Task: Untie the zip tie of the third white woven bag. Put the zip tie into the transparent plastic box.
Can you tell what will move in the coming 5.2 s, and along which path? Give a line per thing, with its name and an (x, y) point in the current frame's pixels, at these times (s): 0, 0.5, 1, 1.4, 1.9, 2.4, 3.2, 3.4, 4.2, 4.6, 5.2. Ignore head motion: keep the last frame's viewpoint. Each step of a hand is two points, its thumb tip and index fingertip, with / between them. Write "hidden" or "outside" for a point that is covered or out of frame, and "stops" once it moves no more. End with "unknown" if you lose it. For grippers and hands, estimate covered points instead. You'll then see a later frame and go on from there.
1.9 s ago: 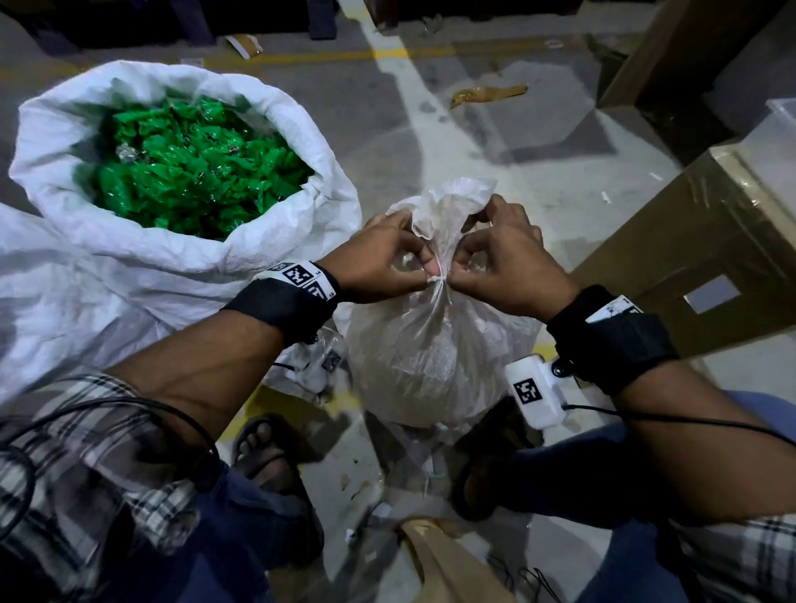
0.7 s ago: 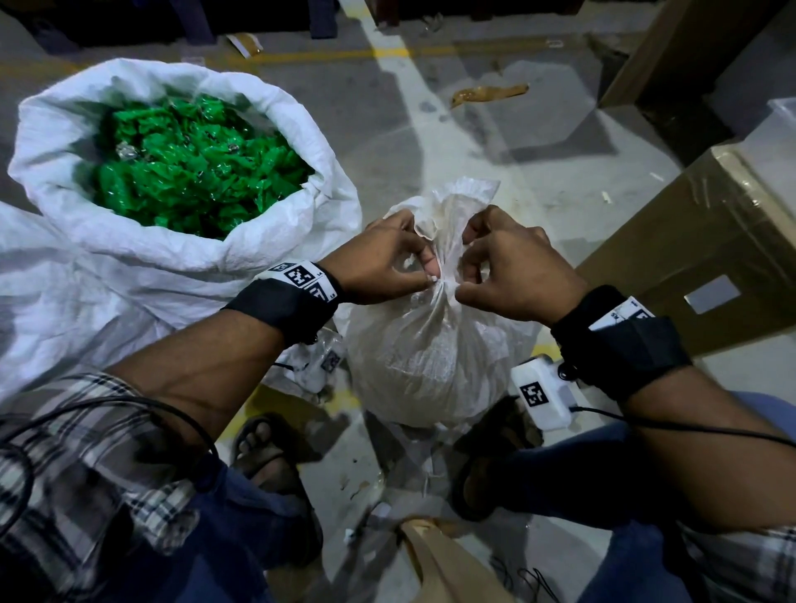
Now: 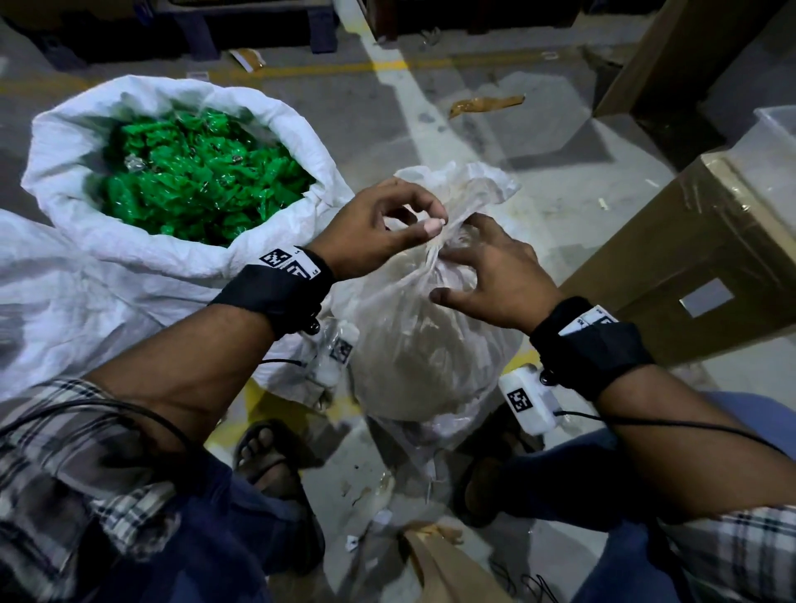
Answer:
white zip tie: (434, 246) (443, 225) (420, 158) (437, 150) (682, 94) outside outside outside stops
white woven bag of clear plastic pieces: (429, 329) (425, 337) (520, 383) stops
left hand: (440, 224)/(439, 221) (452, 184)/(452, 184) (367, 89)/(373, 93) (353, 69)/(355, 70) (575, 46)/(567, 53) (795, 144)/outside outside outside outside outside (791, 231)/outside
right hand: (430, 293)/(431, 256) (425, 253)/(429, 236) (447, 224)/(454, 226) (502, 214)/(498, 215) (724, 138)/(712, 137) outside outside outside outside outside outside

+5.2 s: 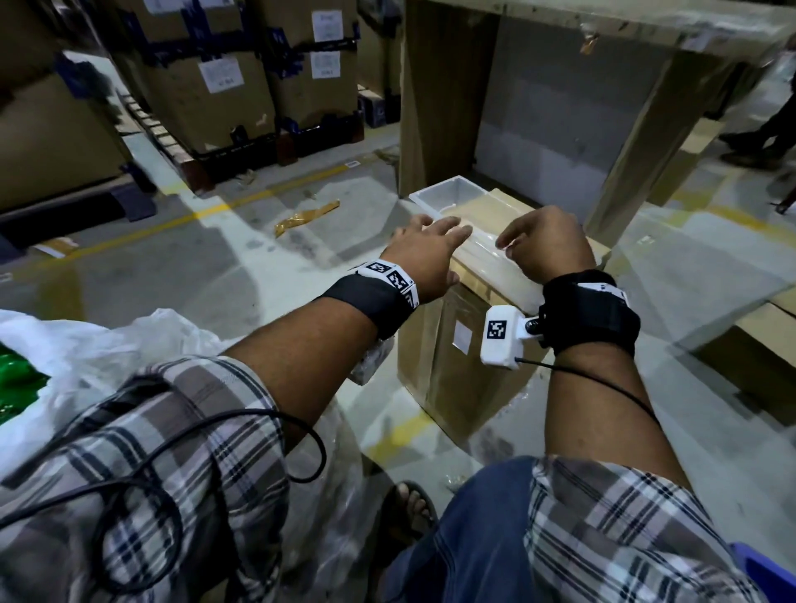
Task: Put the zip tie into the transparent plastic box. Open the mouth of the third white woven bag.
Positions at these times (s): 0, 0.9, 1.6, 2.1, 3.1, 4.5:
white woven bag of clear plastic pieces: (317, 491) (317, 491) (209, 475) (236, 469) (217, 453) (203, 439)
left hand: (456, 276)/(466, 226) (349, 252)/(355, 223) (22, 393)/(38, 354) (94, 379)/(118, 345) (36, 376)/(20, 364) outside
right hand: (513, 244)/(496, 247) (383, 230)/(375, 226) (83, 372)/(69, 341) (160, 357)/(138, 351) (162, 365)/(142, 362) (146, 395)/(148, 381)

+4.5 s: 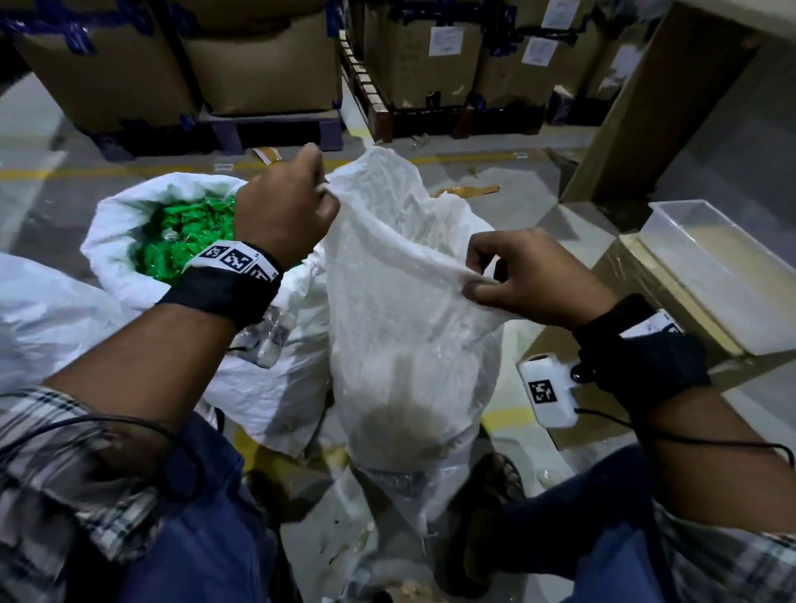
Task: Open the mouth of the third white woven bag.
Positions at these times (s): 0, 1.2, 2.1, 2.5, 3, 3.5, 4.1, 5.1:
white woven bag of clear plastic pieces: (410, 342) (414, 344) (425, 341) (422, 356) (424, 337) (419, 335) (430, 339) (418, 319)
left hand: (328, 198)/(320, 183) (407, 247)/(399, 246) (385, 238)/(400, 220) (397, 267)/(415, 257) (382, 269)/(375, 255) (370, 272)/(378, 261) (356, 274)/(384, 253) (341, 264)/(329, 250)
right hand: (468, 289)/(482, 279) (487, 258)/(468, 241) (496, 273)/(489, 255) (486, 279)/(526, 285) (536, 255)/(518, 245) (529, 270)/(537, 271) (551, 265)/(548, 236) (536, 284)/(517, 275)

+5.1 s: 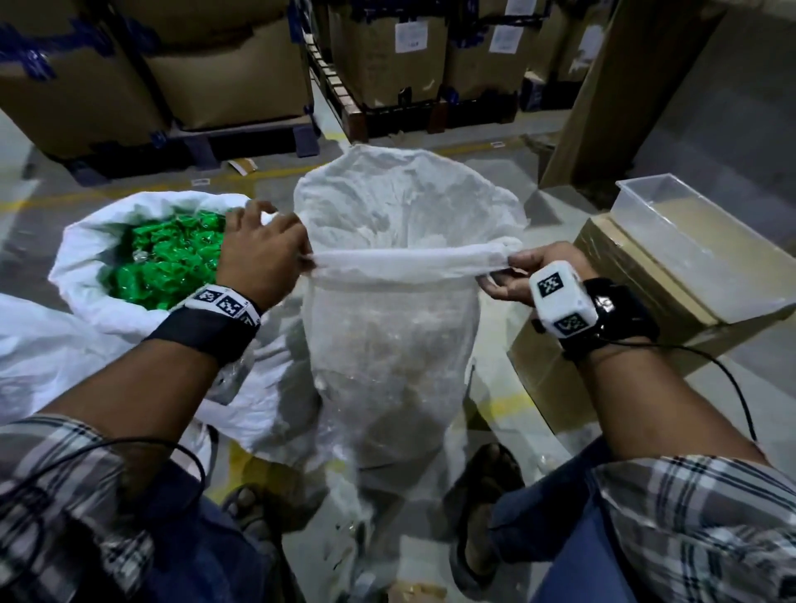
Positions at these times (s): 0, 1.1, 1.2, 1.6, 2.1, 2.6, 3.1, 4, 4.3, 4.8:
white woven bag of clear plastic pieces: (394, 317) (413, 329) (415, 329) (420, 331) (413, 345) (403, 346) (418, 369) (402, 356) (407, 365) (403, 365)
left hand: (310, 269)/(296, 256) (429, 361)/(434, 314) (424, 355)/(431, 318) (416, 346)/(424, 304) (414, 351)/(418, 318) (332, 291)/(333, 271) (363, 320)/(373, 305) (318, 274)/(320, 265) (384, 345)/(360, 311) (365, 298)/(381, 277)
right hand: (505, 272)/(487, 264) (503, 231)/(522, 223) (510, 231)/(538, 220) (494, 268)/(507, 263) (514, 269)/(501, 274) (525, 239)/(537, 240) (487, 268)/(506, 271) (499, 241)/(487, 255) (502, 246)/(509, 273) (493, 279)/(485, 279)

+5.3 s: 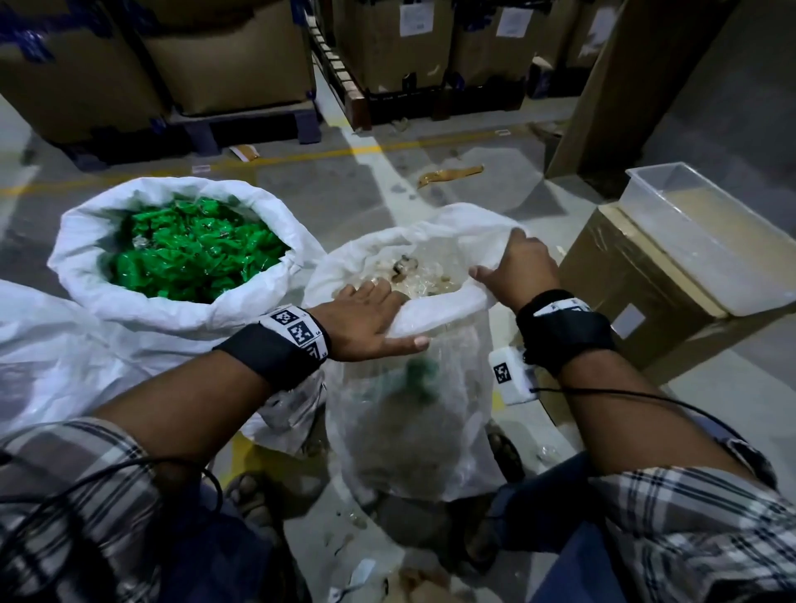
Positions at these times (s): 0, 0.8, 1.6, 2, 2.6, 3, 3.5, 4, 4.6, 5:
white woven bag of clear plastic pieces: (410, 358) (410, 341) (408, 347) (403, 353) (399, 352) (400, 350) (395, 360) (396, 352) (392, 352) (420, 349)
left hand: (417, 340)/(401, 306) (334, 283)/(352, 267) (323, 316)/(327, 296) (312, 313)/(311, 302) (399, 367)/(400, 323) (363, 293)/(370, 285) (389, 315)/(390, 297) (375, 320)/(376, 300) (353, 300)/(357, 283) (357, 310)/(357, 291)
right hand: (471, 268)/(508, 244) (495, 262)/(491, 262) unknown

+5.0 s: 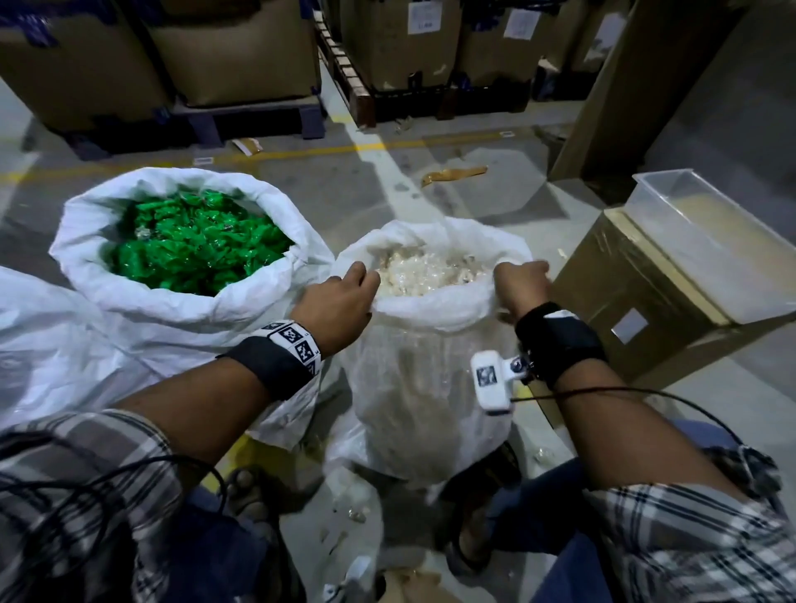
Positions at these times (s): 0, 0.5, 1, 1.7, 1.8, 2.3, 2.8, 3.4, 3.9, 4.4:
white woven bag of clear plastic pieces: (423, 348) (421, 362) (431, 371) (411, 352) (408, 352) (400, 347) (397, 332) (402, 325) (400, 338) (401, 354)
left hand: (362, 307)/(362, 288) (357, 304)/(359, 287) (364, 323)/(351, 335) (335, 264)/(337, 272) (333, 268)/(336, 276) (322, 245)/(330, 265) (350, 289)/(357, 282) (343, 268)/(361, 266) (329, 290)/(336, 298) (325, 318)/(322, 329)
right hand: (502, 274)/(512, 273) (415, 331)/(430, 307) (401, 348)/(416, 336) (395, 355)/(400, 325) (395, 356)/(398, 326) (405, 347)/(402, 321) (380, 331)/(390, 287) (485, 276)/(472, 276) (497, 267)/(505, 258) (504, 290)/(494, 300)

